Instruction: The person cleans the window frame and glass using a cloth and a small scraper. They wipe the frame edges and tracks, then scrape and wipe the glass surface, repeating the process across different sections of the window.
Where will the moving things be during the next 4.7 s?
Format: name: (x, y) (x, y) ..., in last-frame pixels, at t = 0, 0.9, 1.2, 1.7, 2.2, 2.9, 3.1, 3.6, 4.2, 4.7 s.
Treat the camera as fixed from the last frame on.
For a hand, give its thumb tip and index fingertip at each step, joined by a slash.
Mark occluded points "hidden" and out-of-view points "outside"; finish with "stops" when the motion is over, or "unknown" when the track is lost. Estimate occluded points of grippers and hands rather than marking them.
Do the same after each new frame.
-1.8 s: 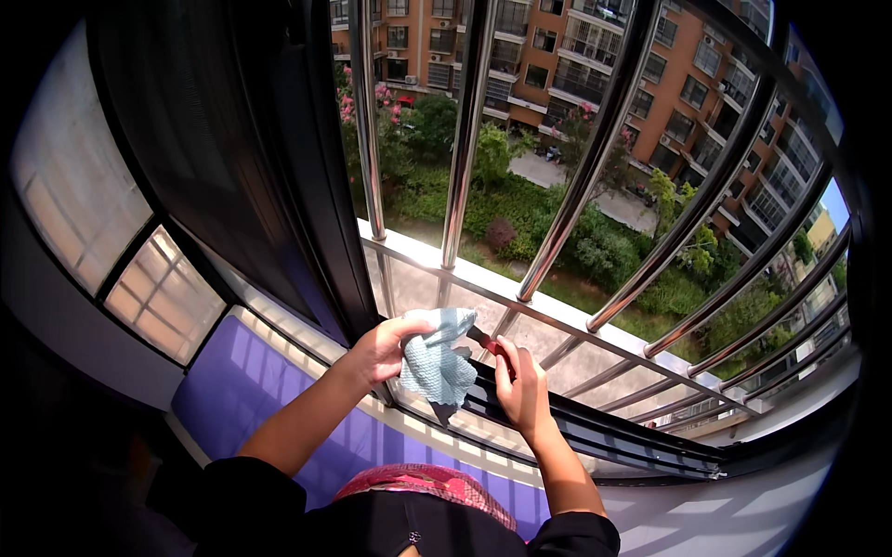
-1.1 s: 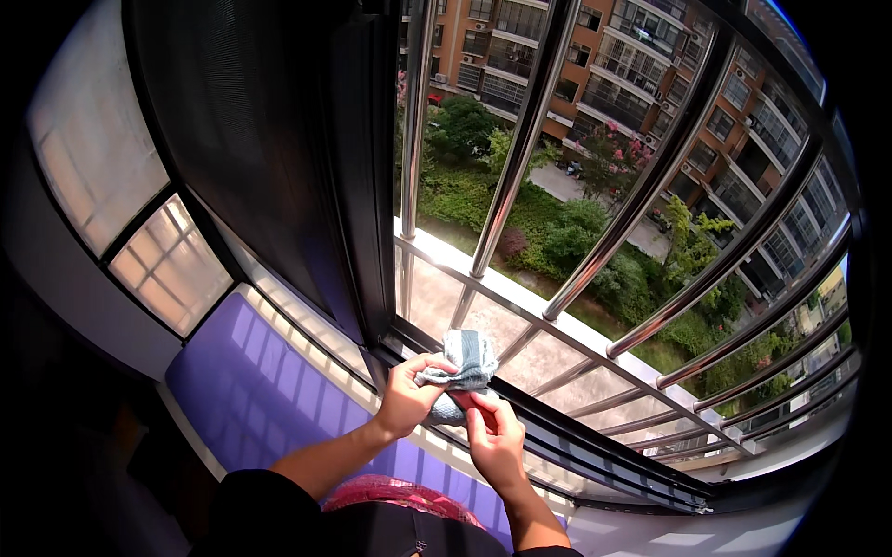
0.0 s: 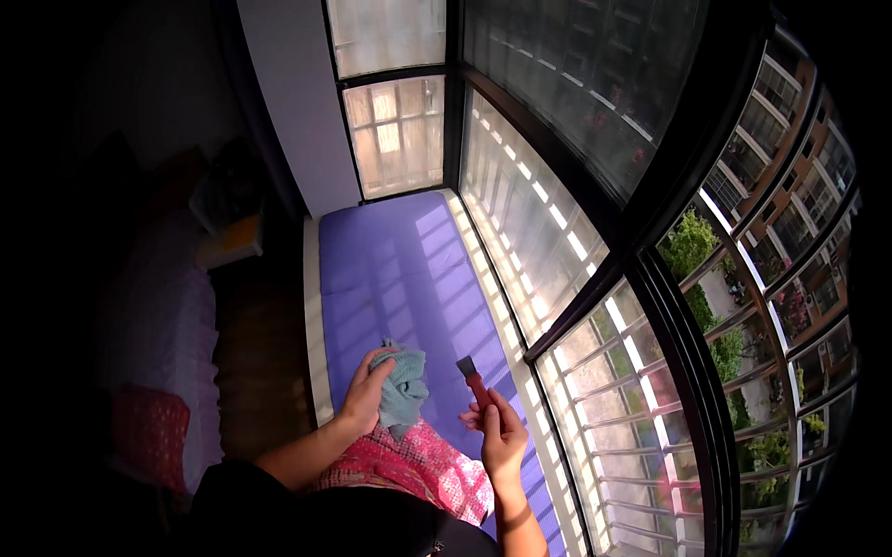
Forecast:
light blue cleaning cloth: (401, 387) (333, 379) (389, 381) (491, 418) (609, 344) (683, 241) (679, 243) (779, 85) (743, 168) (735, 131)
small red-handled scraper: (475, 383) (347, 329) (347, 329) (347, 329) hidden hidden hidden hidden hidden hidden
left hand: (396, 365)/(404, 356) (329, 364)/(327, 361) (393, 365)/(391, 363) (496, 418)/(498, 416) (534, 340)/(540, 338) (495, 332)/(502, 333) (513, 320)/(520, 320) (526, 261)/(536, 261) (714, 146)/(721, 144) (699, 154)/(704, 158)
right hand: (489, 408)/(486, 390) (366, 357)/(381, 344) (394, 382)/(407, 371) (489, 432)/(505, 411) (606, 351)/(610, 339) (657, 236)/(658, 234) (669, 233)/(659, 243) (757, 50)/(744, 63) (723, 187)/(723, 165) (741, 101)/(749, 99)

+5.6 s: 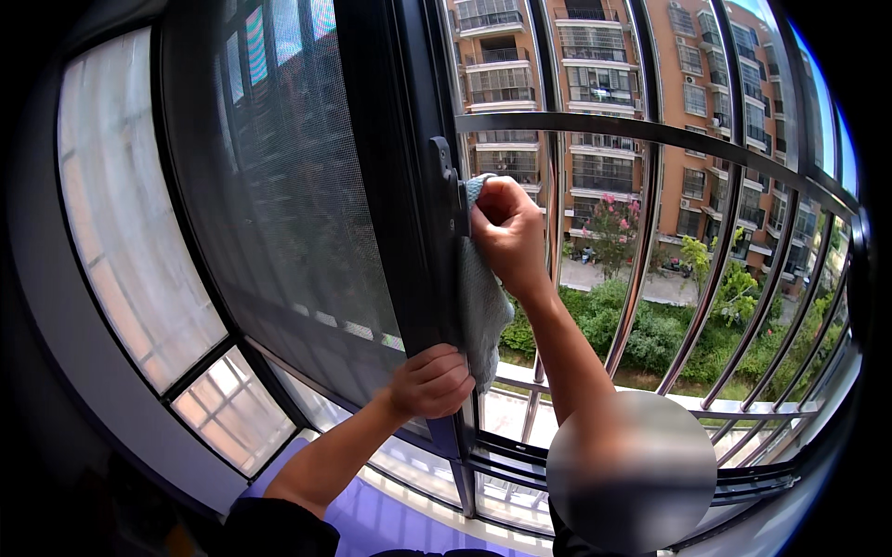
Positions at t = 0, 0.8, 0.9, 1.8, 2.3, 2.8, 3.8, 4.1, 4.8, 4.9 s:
light blue cleaning cloth: (479, 295) (489, 381) (488, 411) (552, 407) (485, 418) (517, 469) (509, 506) (503, 500) stops
left hand: (461, 380)/(467, 382) (460, 381)/(464, 384) (461, 380)/(466, 383) (523, 468)/(522, 438) (484, 511)/(486, 497) (496, 531)/(502, 515) (483, 552)/(492, 541) (469, 551)/(474, 543) (492, 536)/(500, 530) (489, 538)/(497, 533)
right hand: (465, 206)/(470, 198) (473, 330)/(479, 313) (479, 371)/(485, 355) (573, 380)/(570, 353) (475, 428)/(477, 408) (539, 422)/(531, 414) (487, 453)/(490, 437) (499, 457)/(494, 437) stops

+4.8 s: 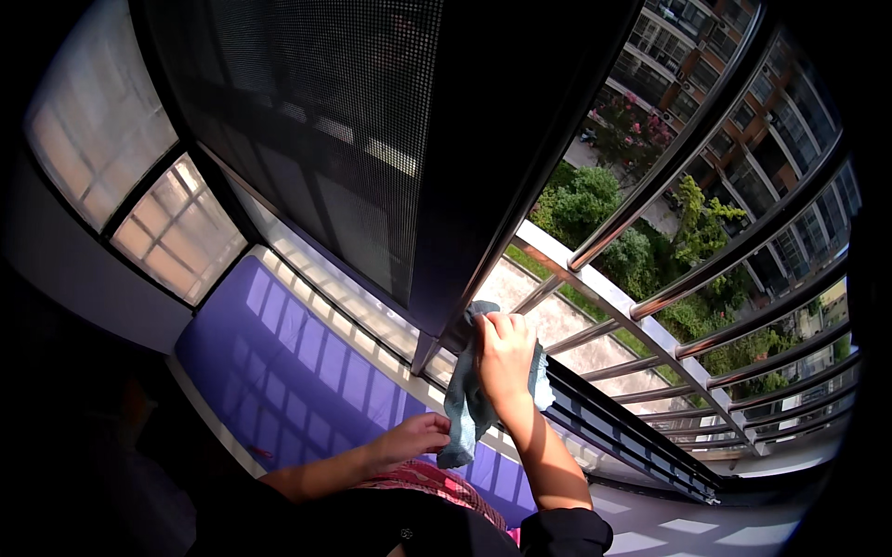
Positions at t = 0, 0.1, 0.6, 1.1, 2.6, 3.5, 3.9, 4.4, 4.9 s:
light blue cleaning cloth: (471, 390) (469, 391) (464, 394) (458, 392) (449, 388) (488, 340) (479, 352) (492, 368) (486, 371)
left hand: (448, 438)/(456, 430) (443, 439)/(452, 432) (435, 437)/(443, 429) (419, 434)/(426, 426) (421, 422)/(424, 414) (469, 400)/(463, 371) (463, 400)/(466, 370) (468, 377)/(472, 348) (464, 369)/(455, 359)
right hand: (480, 332)/(481, 313) (480, 337)/(476, 313) (483, 340)/(484, 325) (483, 351)/(486, 322) (459, 350)/(462, 331) (476, 352)/(484, 340) (469, 358)/(479, 342) (500, 313)/(502, 302) (508, 330)/(516, 321)

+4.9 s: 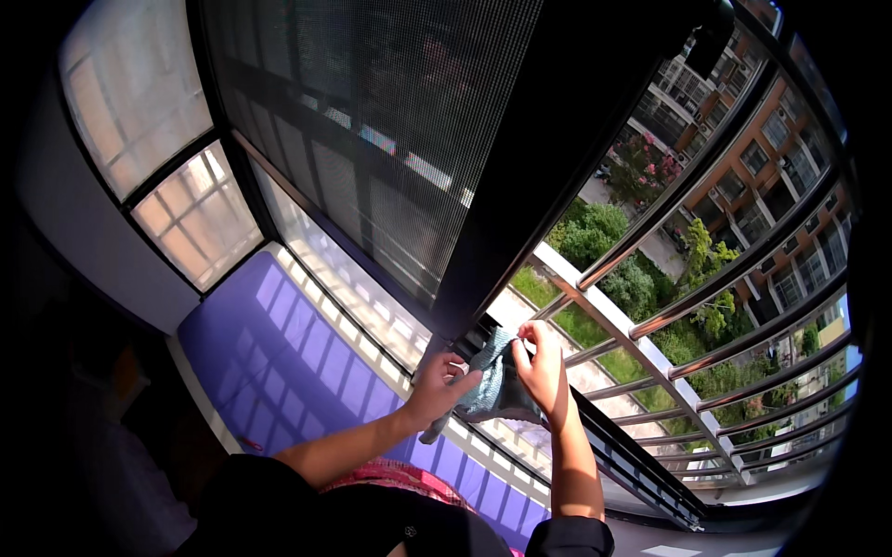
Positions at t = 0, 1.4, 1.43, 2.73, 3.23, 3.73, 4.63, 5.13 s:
light blue cleaning cloth: (491, 379) (522, 412) (512, 411) (495, 376) (489, 385) stops
small red-handled scraper: (252, 444) (252, 444) (252, 444) (252, 444) (252, 444) (252, 444) (355, 438) hidden
left hand: (470, 376)/(462, 366) (512, 413)/(520, 406) (503, 410)/(510, 404) (471, 369)/(477, 340) (380, 456)/(382, 451) (272, 460)/(273, 461) (361, 455)/(359, 451) (439, 419)/(440, 390)
right hand: (516, 341)/(523, 334) (541, 345)/(542, 324) (526, 342)/(526, 324) (499, 351)/(488, 332) (498, 344)/(481, 330) (537, 383)/(531, 382) (364, 452)/(369, 444) (515, 391)/(521, 370)

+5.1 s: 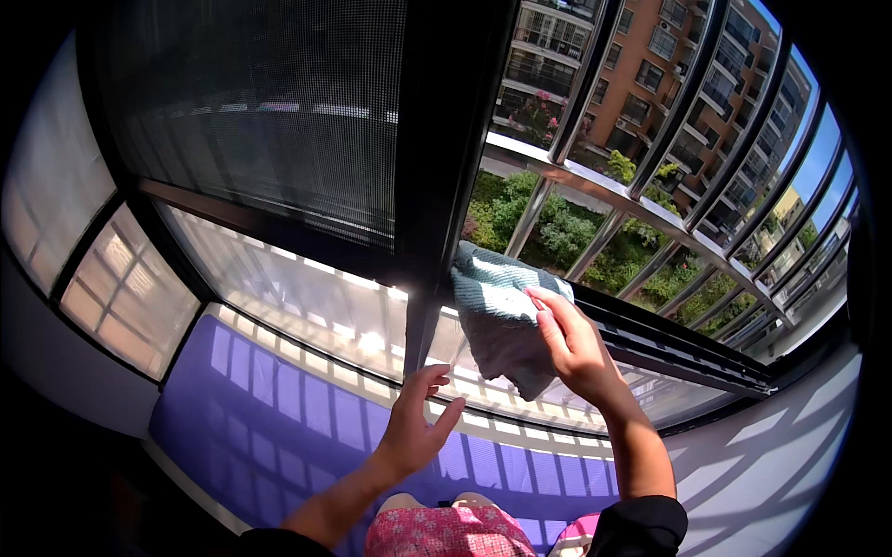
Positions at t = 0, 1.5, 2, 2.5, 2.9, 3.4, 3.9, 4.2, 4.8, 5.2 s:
light blue cleaning cloth: (505, 313) (499, 333) (500, 333) (488, 335) (484, 330) (483, 330) (478, 322) (483, 336) (482, 341) (464, 317)
small red-handled scraper: hidden (518, 248) (520, 249) (514, 251) (510, 253) (504, 255) (510, 249) (504, 253) (501, 257) (495, 256)
left hand: (459, 403)/(445, 368) (480, 334)/(463, 301) (480, 339)/(462, 306) (463, 336)/(439, 296) (479, 337)/(456, 290) (474, 347)/(452, 303) (474, 352)/(448, 305) (477, 357)/(449, 308) (469, 360)/(441, 313) (467, 357)/(447, 313)
right hand: (537, 323)/(532, 296) (497, 284)/(486, 278) (496, 281)/(485, 279) (476, 289)/(471, 284) (481, 294)/(476, 290) (480, 290)/(476, 285) (487, 287)/(482, 281) (486, 290)/(486, 289) (482, 289)/(479, 287) (476, 290)/(473, 289)

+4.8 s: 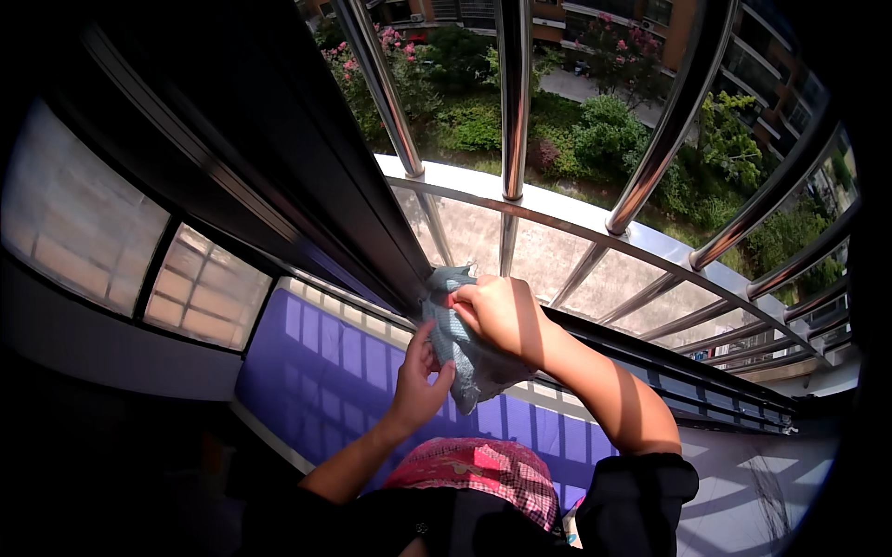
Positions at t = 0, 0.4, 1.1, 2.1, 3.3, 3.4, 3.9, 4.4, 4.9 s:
light blue cleaning cloth: (467, 348) (452, 325) (448, 309) (489, 320) (502, 321) (501, 323) (507, 323) (504, 324) (467, 316)
small red-handled scraper: (452, 299) (449, 297) hidden (551, 363) (588, 391) (591, 398) (584, 416) (574, 409) (387, 370)
left hand: (453, 364)/(432, 321) (450, 363)/(436, 323) (454, 365)/(449, 333) (472, 347)/(463, 308) (505, 335)/(468, 318) (505, 335)/(471, 318) (509, 341)/(473, 316) (492, 337)/(471, 312) (407, 368)/(419, 354)
right hand: (460, 307)/(462, 302) (457, 306)/(459, 302) (467, 311)/(462, 302) (567, 374)/(562, 361) (600, 401)/(591, 392) (602, 405)/(592, 396) (598, 427)/(590, 418) (582, 418)/(577, 409) (477, 337)/(464, 322)

